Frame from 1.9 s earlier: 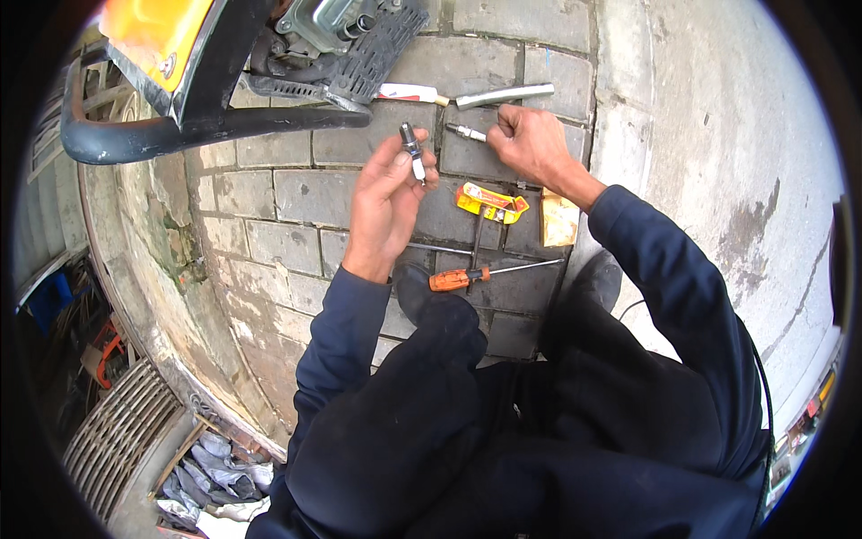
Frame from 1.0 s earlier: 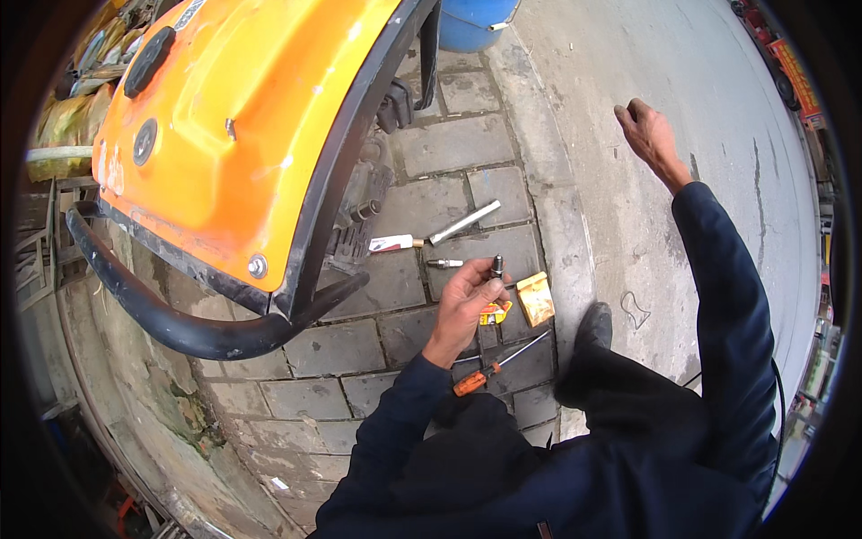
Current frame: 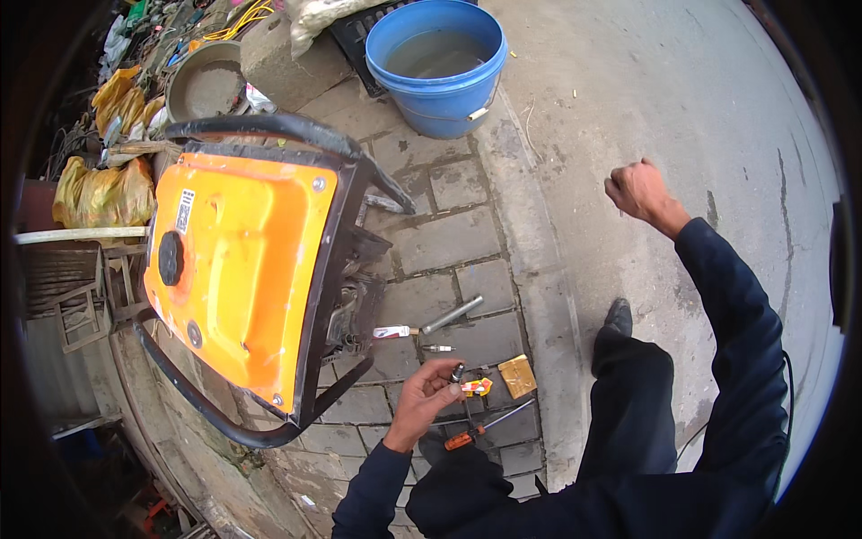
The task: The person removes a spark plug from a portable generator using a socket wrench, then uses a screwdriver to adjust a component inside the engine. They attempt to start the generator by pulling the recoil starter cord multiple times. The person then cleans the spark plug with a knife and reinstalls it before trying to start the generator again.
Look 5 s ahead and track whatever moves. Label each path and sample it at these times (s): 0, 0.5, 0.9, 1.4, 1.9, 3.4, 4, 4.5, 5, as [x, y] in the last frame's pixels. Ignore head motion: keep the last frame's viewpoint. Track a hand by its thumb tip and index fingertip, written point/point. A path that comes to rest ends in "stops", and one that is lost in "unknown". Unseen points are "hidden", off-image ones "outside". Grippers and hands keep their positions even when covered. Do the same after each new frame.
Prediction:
dark-tipped spark plug: [458, 375] [768, 361] hidden hidden hidden hidden hidden hidden hidden
left hand: [460, 388]/[460, 362] [774, 387]/[762, 328] unknown
right hand: [612, 184]/[625, 191] [784, 324]/[783, 324] [830, 239]/[829, 249] unknown

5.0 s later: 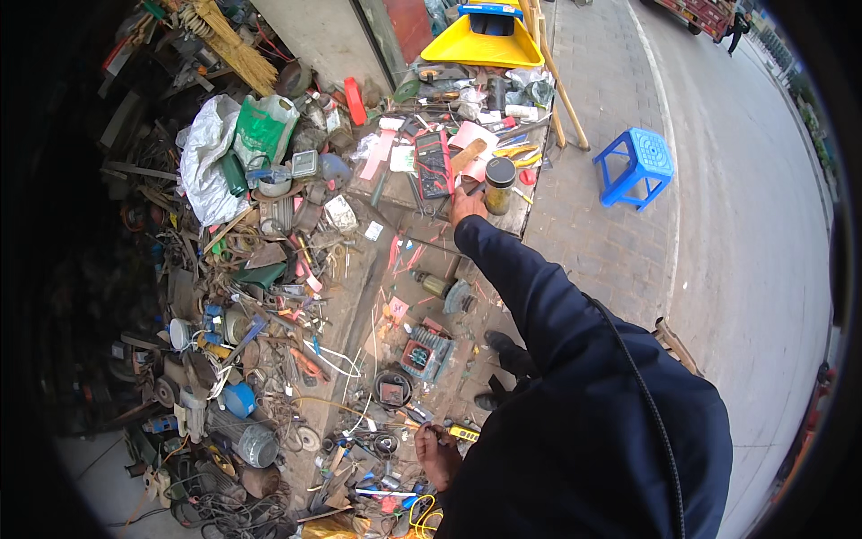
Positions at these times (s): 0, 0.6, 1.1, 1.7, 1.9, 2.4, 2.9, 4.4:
dark-tipped spark plug: hidden hidden [418, 450] [394, 470] [376, 490] hidden hidden outside
black-handled knife: [474, 187] [462, 205] [421, 237] [317, 355] [186, 407] outside [380, 538] outside
left hand: [426, 432]/[427, 425] [426, 446]/[427, 437] [405, 448]/[407, 440] [380, 465]/[380, 454] [362, 486]/[358, 474] outside/[361, 536] outside/[371, 528] outside/[380, 536]
right hand: [453, 204]/[457, 194] [444, 211]/[470, 213] [400, 246]/[398, 253] [306, 373]/[312, 358] [185, 415]/[191, 400] [383, 535]/[373, 514] [396, 529]/[387, 508] [404, 532]/[395, 512]

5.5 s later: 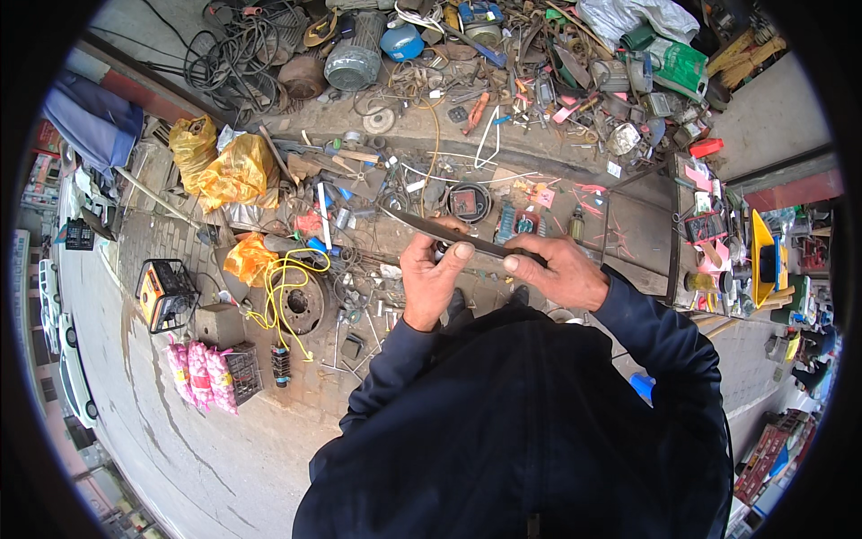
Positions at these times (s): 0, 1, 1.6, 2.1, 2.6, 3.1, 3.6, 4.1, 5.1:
dark-tipped spark plug: [440, 249] [434, 246] [447, 216] [446, 215] [446, 228] hidden hidden hidden [457, 226]
black-handled knife: [469, 241] [465, 238] [504, 212] [503, 213] [472, 221] [469, 222] [462, 230] [460, 231] [594, 220]
left hand: [470, 247]/[460, 232] [463, 243]/[455, 223] [444, 215]/[460, 198] [442, 213]/[459, 198] [447, 219]/[462, 201] [446, 224]/[464, 207] [448, 229]/[455, 221] [449, 231]/[452, 222] [458, 234]/[470, 214]
right hand: [507, 264]/[508, 257] [502, 260]/[506, 255] [521, 221]/[505, 244] [517, 221]/[505, 245] [502, 242]/[504, 237] [503, 244]/[507, 236] [495, 253]/[503, 248] [494, 255]/[499, 249] [593, 213]/[581, 221]

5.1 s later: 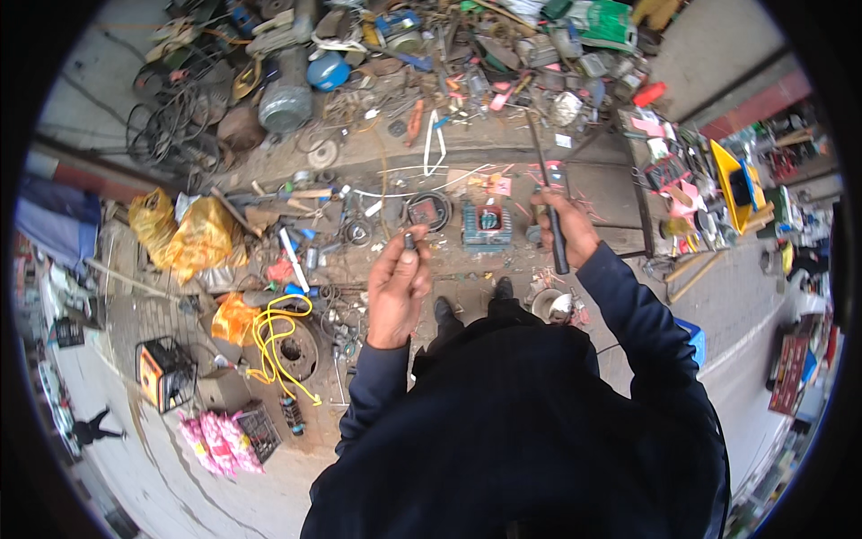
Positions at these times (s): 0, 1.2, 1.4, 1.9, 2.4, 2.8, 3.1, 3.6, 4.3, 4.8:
dark-tipped spark plug: [409, 245] [497, 238] [483, 243] [385, 385] [324, 493] [304, 497] [304, 495] [333, 523] outside outside
left hand: [412, 253]/[420, 230] [498, 233]/[494, 220] [480, 238]/[476, 219] [376, 387]/[369, 358] [312, 501]/[298, 473] [294, 507]/[278, 477] [295, 506]/[280, 478] [325, 535]/[317, 520] outside outside
right hand: [545, 193]/[536, 205] [656, 199]/[669, 209] [656, 194]/[669, 203] [568, 139]/[572, 135] [359, 226]/[352, 213] [303, 300]/[297, 290] [291, 366]/[286, 363] [347, 515]/[335, 509] outside outside

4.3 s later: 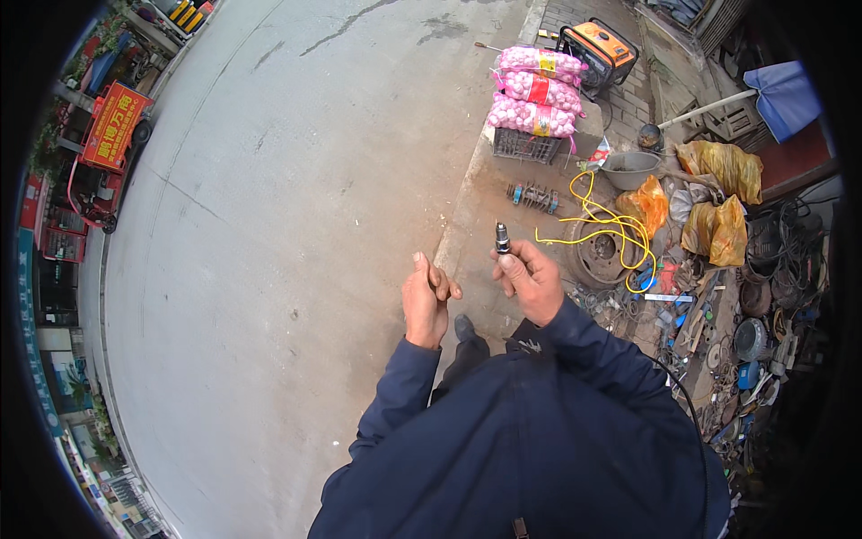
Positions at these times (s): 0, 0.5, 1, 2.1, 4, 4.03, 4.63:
dark-tipped spark plug: [502, 245] [410, 94] [383, 15] outside [551, 20] [552, 22] [567, 35]
left hand: [417, 256]/[441, 280] [402, 94]/[407, 89] [384, 14]/[384, 10] outside [605, 3]/[606, 7] [603, 6]/[605, 9] [602, 22]/[603, 26]
right hand: [504, 257]/[494, 255] [413, 99]/[408, 102] [383, 18]/[380, 17] outside [549, 18]/[545, 20] [551, 21]/[548, 22] [565, 33]/[564, 35]

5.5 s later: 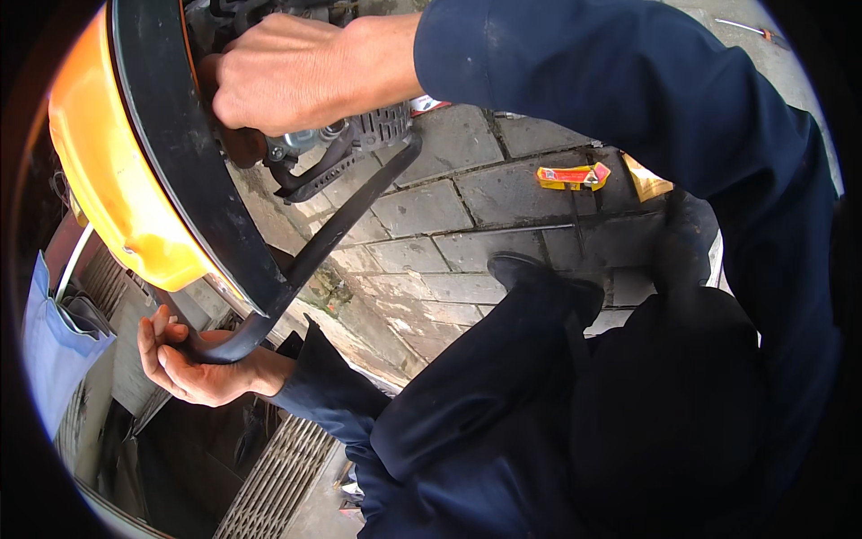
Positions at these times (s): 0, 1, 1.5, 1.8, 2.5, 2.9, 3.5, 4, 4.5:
right hand: [265, 102]/[250, 99] [254, 125]/[233, 113] [260, 118]/[255, 106] [256, 124]/[250, 111] [250, 131]/[241, 115] [251, 132]/[241, 118] [252, 132]/[243, 119] [259, 137]/[251, 131] [260, 126]/[256, 129]

